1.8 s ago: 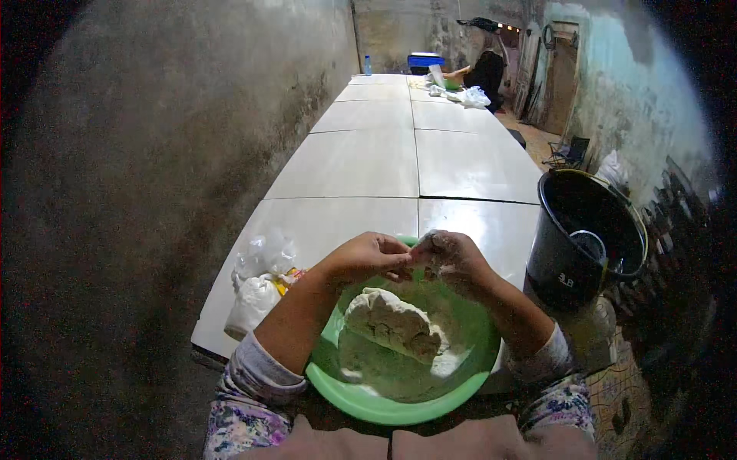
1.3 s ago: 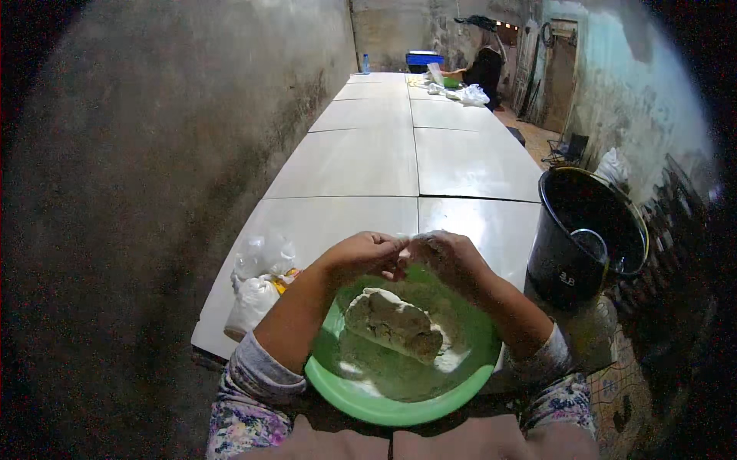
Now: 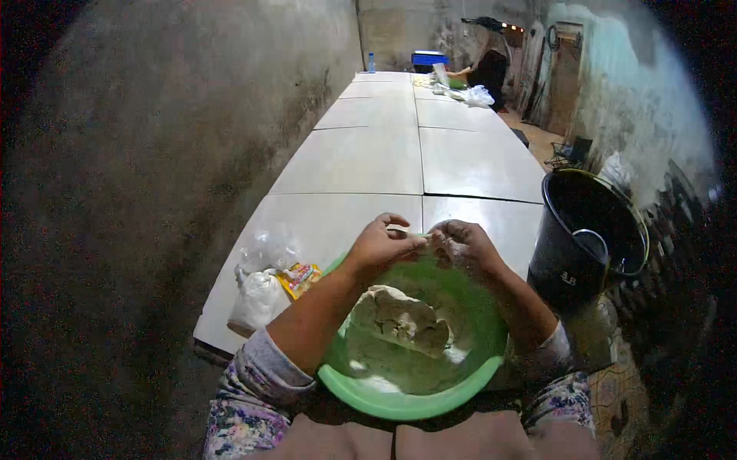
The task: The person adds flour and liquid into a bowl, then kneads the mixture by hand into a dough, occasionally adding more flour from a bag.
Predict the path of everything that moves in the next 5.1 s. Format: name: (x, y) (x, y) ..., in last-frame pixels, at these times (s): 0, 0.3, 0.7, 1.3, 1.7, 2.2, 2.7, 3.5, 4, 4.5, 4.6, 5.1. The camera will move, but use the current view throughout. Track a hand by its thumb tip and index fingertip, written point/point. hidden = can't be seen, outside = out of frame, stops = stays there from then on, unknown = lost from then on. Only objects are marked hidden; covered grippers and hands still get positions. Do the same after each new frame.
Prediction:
left hand: (422, 237)/(406, 222) (416, 219)/(407, 219) (423, 235)/(406, 215) (425, 235)/(410, 212) (419, 235)/(416, 212) (422, 237)/(420, 235) (423, 239)/(422, 229) (421, 224)/(421, 223) (425, 229)/(421, 229) (423, 229)/(424, 221) (427, 234)/(427, 222) (426, 238)/(420, 231)
right hand: (433, 234)/(429, 237) (432, 248)/(426, 231) (429, 252)/(423, 234) (436, 228)/(431, 227) (434, 227)/(432, 224) (428, 234)/(423, 237) (433, 232)/(429, 238) (431, 230)/(430, 222) (435, 232)/(429, 227) (435, 233)/(432, 221) (436, 231)/(434, 223) (430, 230)/(430, 230)

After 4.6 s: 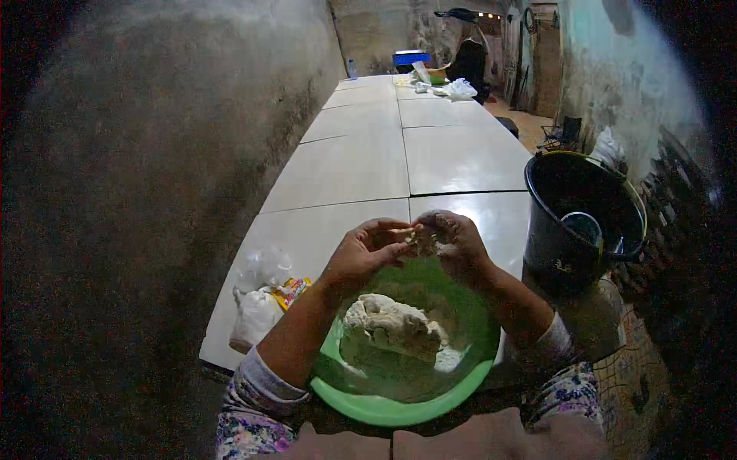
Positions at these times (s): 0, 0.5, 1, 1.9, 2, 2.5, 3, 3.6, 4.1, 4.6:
small piece of dough: (415, 236) (405, 238) (408, 234) (402, 238) (402, 238) (400, 237) (403, 240) (399, 236) (406, 235) (407, 235)
left hand: (406, 239)/(406, 227) (407, 243)/(400, 237) (407, 248)/(399, 232) (406, 245)/(404, 230) (405, 247)/(403, 229) (404, 243)/(401, 232) (414, 249)/(412, 227) (401, 234)/(397, 239) (377, 215)/(398, 228) (410, 239)/(411, 226)
right hand: (418, 234)/(415, 226) (410, 234)/(412, 234) (412, 228)/(408, 229) (412, 225)/(410, 232) (407, 235)/(406, 232) (408, 233)/(415, 212) (411, 230)/(413, 237) (407, 236)/(407, 240) (411, 234)/(409, 224) (411, 227)/(409, 235)

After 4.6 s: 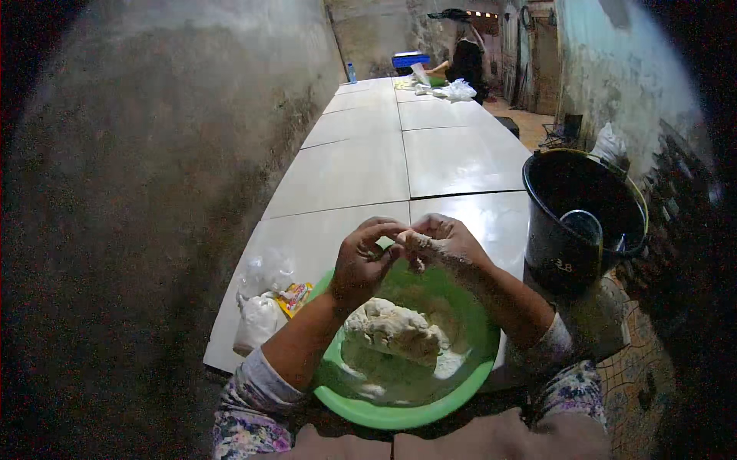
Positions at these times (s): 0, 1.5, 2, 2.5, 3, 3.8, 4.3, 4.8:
left hand: (406, 242)/(407, 229) (401, 245)/(409, 229) (401, 236)/(406, 234) (390, 228)/(404, 225) (397, 233)/(397, 228) (393, 240)/(384, 226) (392, 231)/(387, 216) (393, 235)/(378, 215)
right hand: (407, 231)/(405, 238) (420, 241)/(412, 232) (407, 237)/(411, 233) (416, 238)/(412, 231) (408, 224)/(402, 226) (408, 227)/(394, 227) (409, 248)/(398, 234) (399, 252)/(388, 210)

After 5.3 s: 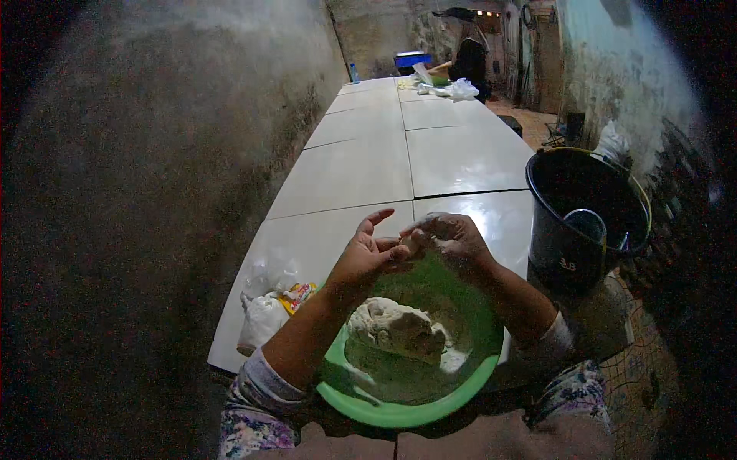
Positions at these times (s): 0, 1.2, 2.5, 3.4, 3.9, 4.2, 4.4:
left hand: (406, 242)/(388, 212) (405, 239)/(415, 240) (408, 249)/(404, 237) (394, 230)/(410, 242) (398, 237)/(405, 243) (395, 235)/(406, 245) (398, 231)/(412, 247)
right hand: (414, 235)/(407, 232) (411, 240)/(416, 224) (408, 239)/(409, 244) (411, 248)/(408, 233) stops

